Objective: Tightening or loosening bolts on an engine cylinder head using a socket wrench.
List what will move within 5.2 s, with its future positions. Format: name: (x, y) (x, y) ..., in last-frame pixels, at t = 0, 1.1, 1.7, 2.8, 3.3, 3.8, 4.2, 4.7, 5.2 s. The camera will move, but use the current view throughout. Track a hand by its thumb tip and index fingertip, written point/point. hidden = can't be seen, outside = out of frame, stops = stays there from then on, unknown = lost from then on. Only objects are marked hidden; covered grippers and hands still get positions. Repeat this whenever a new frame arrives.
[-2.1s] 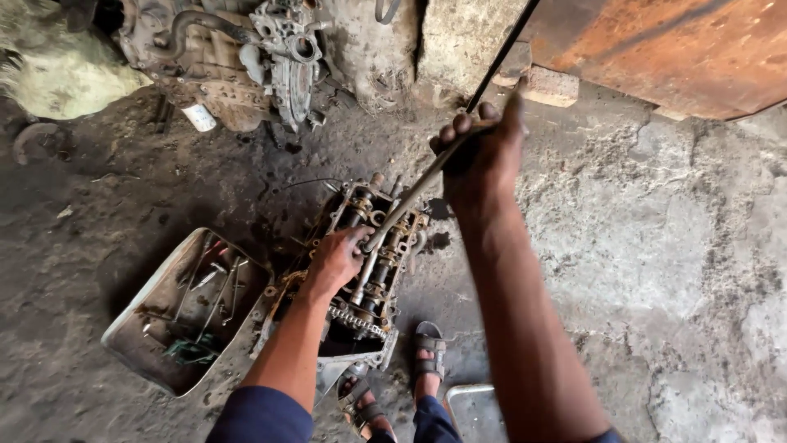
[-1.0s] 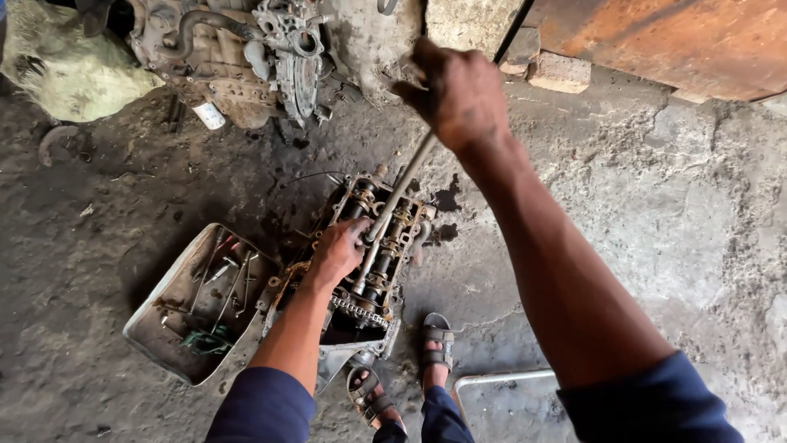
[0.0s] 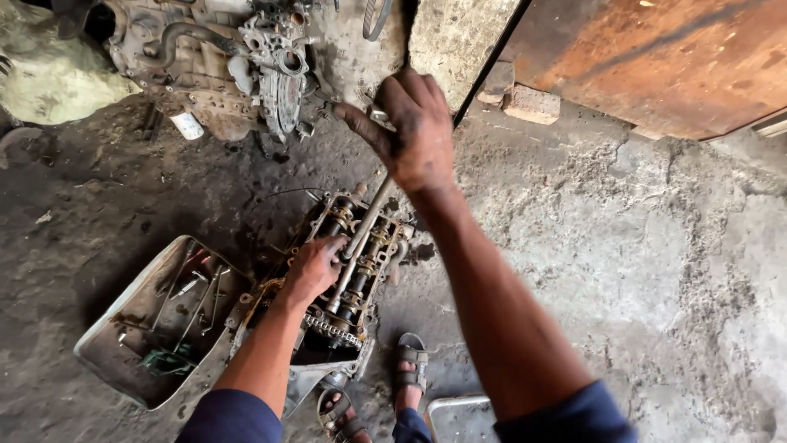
L-shaped socket wrench: (379, 201) (366, 213) (384, 188) (384, 197) (392, 185) (382, 190) (384, 196) (388, 194) (381, 188)
left hand: (341, 261)/(347, 235) (337, 259)/(345, 234) (332, 255)/(347, 235) (326, 257)/(345, 237) (329, 254)/(347, 237) (331, 262)/(344, 252) (334, 260)/(346, 251) (331, 257)/(347, 236) (333, 251)/(345, 235)
right hand: (344, 117)/(381, 117) (414, 106)/(389, 106) (353, 109)/(387, 111) (449, 121)/(423, 107) (362, 90)/(385, 88) (465, 102)/(412, 109) (479, 82)/(429, 121) (380, 95)/(403, 115) (455, 79)/(411, 104)

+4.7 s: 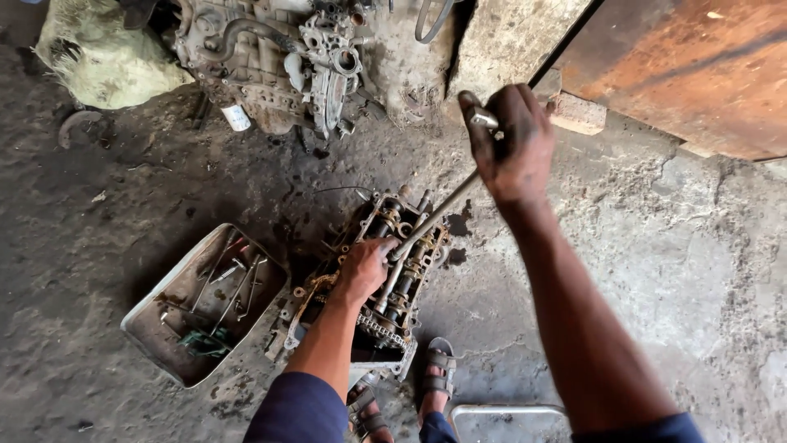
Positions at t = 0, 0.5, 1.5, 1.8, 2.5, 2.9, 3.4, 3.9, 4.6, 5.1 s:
L-shaped socket wrench: (450, 201) (445, 194) (449, 199) (450, 195) (469, 199) (434, 230) (439, 239) (426, 262) (441, 238) (414, 259)
left hand: (379, 257)/(397, 238) (382, 251)/(395, 236) (393, 267)/(397, 240) (402, 255)/(397, 237) (384, 283)/(393, 270) (383, 296)/(394, 288) (393, 292)/(385, 282) (388, 292)/(382, 287) stops
right hand: (469, 106)/(487, 126) (554, 94)/(501, 116) (556, 103)/(509, 128) (531, 79)/(503, 108) (614, 116)/(562, 137) (515, 206)/(484, 194) (489, 160)/(481, 174) (441, 189)/(466, 199) (460, 180)/(457, 158) (500, 196)/(479, 181)

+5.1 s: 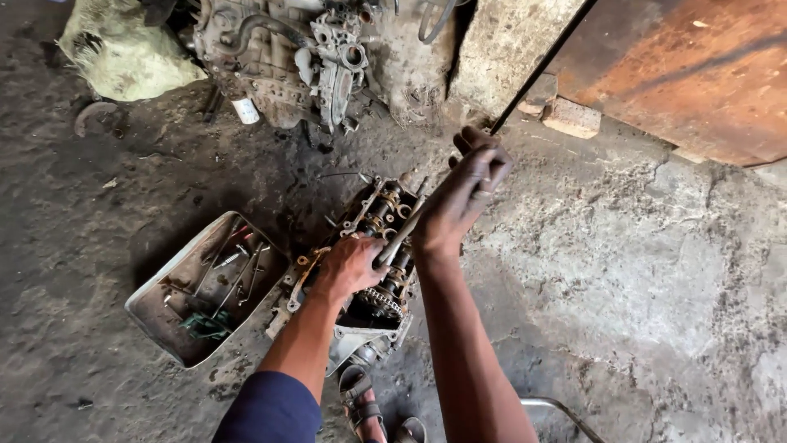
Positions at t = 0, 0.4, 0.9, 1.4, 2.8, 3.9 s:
L-shaped socket wrench: (412, 221) (433, 202) (434, 203) (427, 209) (439, 201) (433, 204)
right hand: (488, 144)/(472, 138) (463, 118)/(463, 112) (507, 149)/(493, 158) (413, 142)/(439, 145) (519, 118)/(482, 127) (488, 82)/(443, 122)

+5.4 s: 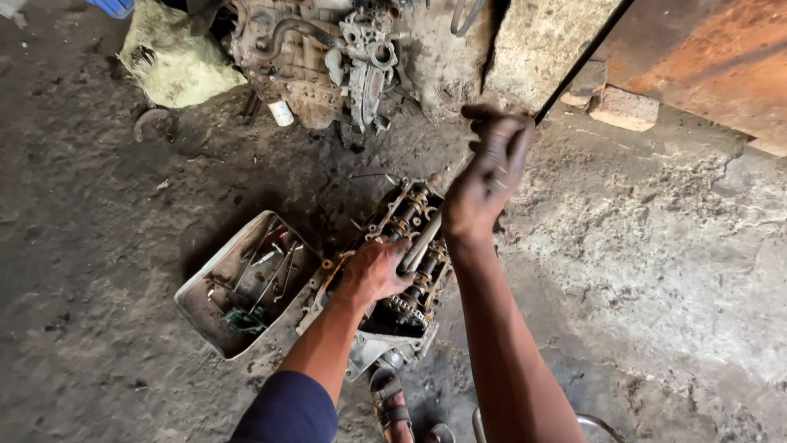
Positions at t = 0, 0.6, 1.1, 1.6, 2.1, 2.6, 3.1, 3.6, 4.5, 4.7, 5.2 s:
L-shaped socket wrench: (428, 234) (445, 219) (445, 203) (445, 207) (441, 197) (422, 239) (448, 191) (447, 198) (459, 192) (459, 209) (455, 181)
left hand: (410, 279)/(400, 268) (412, 277)/(410, 242) (412, 264)/(407, 242) (414, 264)/(404, 242) (411, 263)/(400, 230) (415, 261)/(404, 221) (407, 266)/(398, 231) (409, 262)/(403, 231) (411, 262)/(407, 231) (408, 263)/(405, 237) (402, 265)/(409, 232)
right hand: (510, 116)/(480, 116) (434, 127)/(466, 133) (551, 120)/(506, 122) (417, 138)/(438, 125) (528, 120)/(517, 124) (393, 170)/(432, 123) (533, 121)/(507, 113) (449, 92)/(461, 145) (511, 123)/(487, 127) (538, 154)/(514, 146) (473, 86)/(479, 125)

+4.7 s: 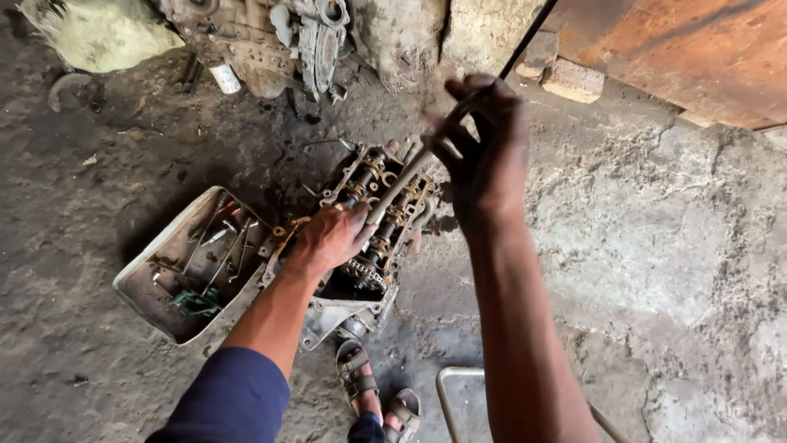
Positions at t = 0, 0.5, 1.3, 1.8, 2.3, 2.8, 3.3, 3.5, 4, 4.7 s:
L-shaped socket wrench: (414, 164) (411, 136) (398, 136) (395, 181) (426, 156) (417, 147) (419, 156) (397, 185) (422, 158) (435, 158)
left hand: (367, 228)/(363, 201) (362, 230)/(367, 197) (371, 223)/(364, 190) (369, 226)/(361, 195) (372, 227)/(358, 223) (344, 226)/(370, 212) (370, 225)/(351, 227) (370, 228)/(354, 226) (369, 227)/(353, 229) (371, 228)/(366, 213)
right hand: (487, 87)/(465, 83) (423, 22)/(431, 67) (397, 31)/(407, 78) (436, 100)/(423, 69) (528, 85)/(524, 62) (404, 40)/(416, 86) (458, 95)/(456, 99) (381, 82)/(443, 55) (517, 104)/(493, 97) (478, 81)/(466, 91)

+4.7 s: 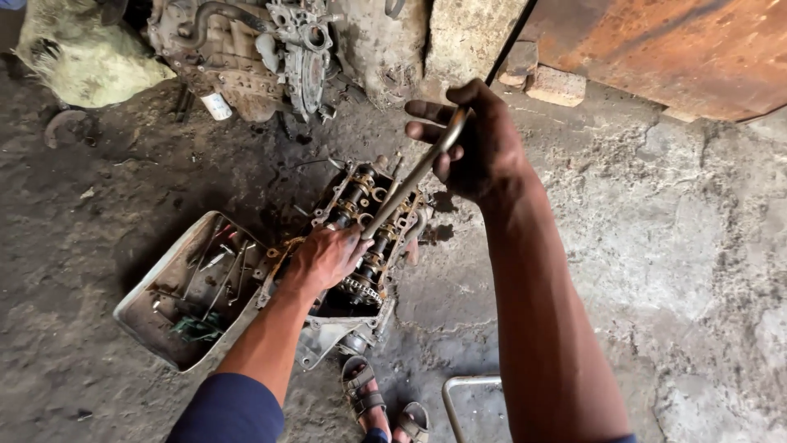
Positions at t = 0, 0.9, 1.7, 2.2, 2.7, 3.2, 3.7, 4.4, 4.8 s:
L-shaped socket wrench: (418, 172) (398, 163) (394, 168) (384, 178) (384, 182) (383, 170) (377, 171) (388, 161) (392, 165)
straight steel extension bar: (390, 193) (390, 193) (390, 193) (390, 193) (390, 193) (390, 193) (376, 185) (490, 281) (560, 389)
left hand: (363, 244)/(357, 229) (365, 242)/(354, 240) (367, 243)/(351, 239) (356, 247)/(344, 240) (364, 248)/(350, 238) stops
right hand: (448, 99)/(437, 109) (418, 129)/(441, 134) (428, 76)/(382, 119) (393, 94)/(421, 119) (401, 90)/(406, 120) (388, 242)/(365, 234) (386, 241)/(372, 242) (458, 245)/(451, 226) (468, 199)/(445, 226)

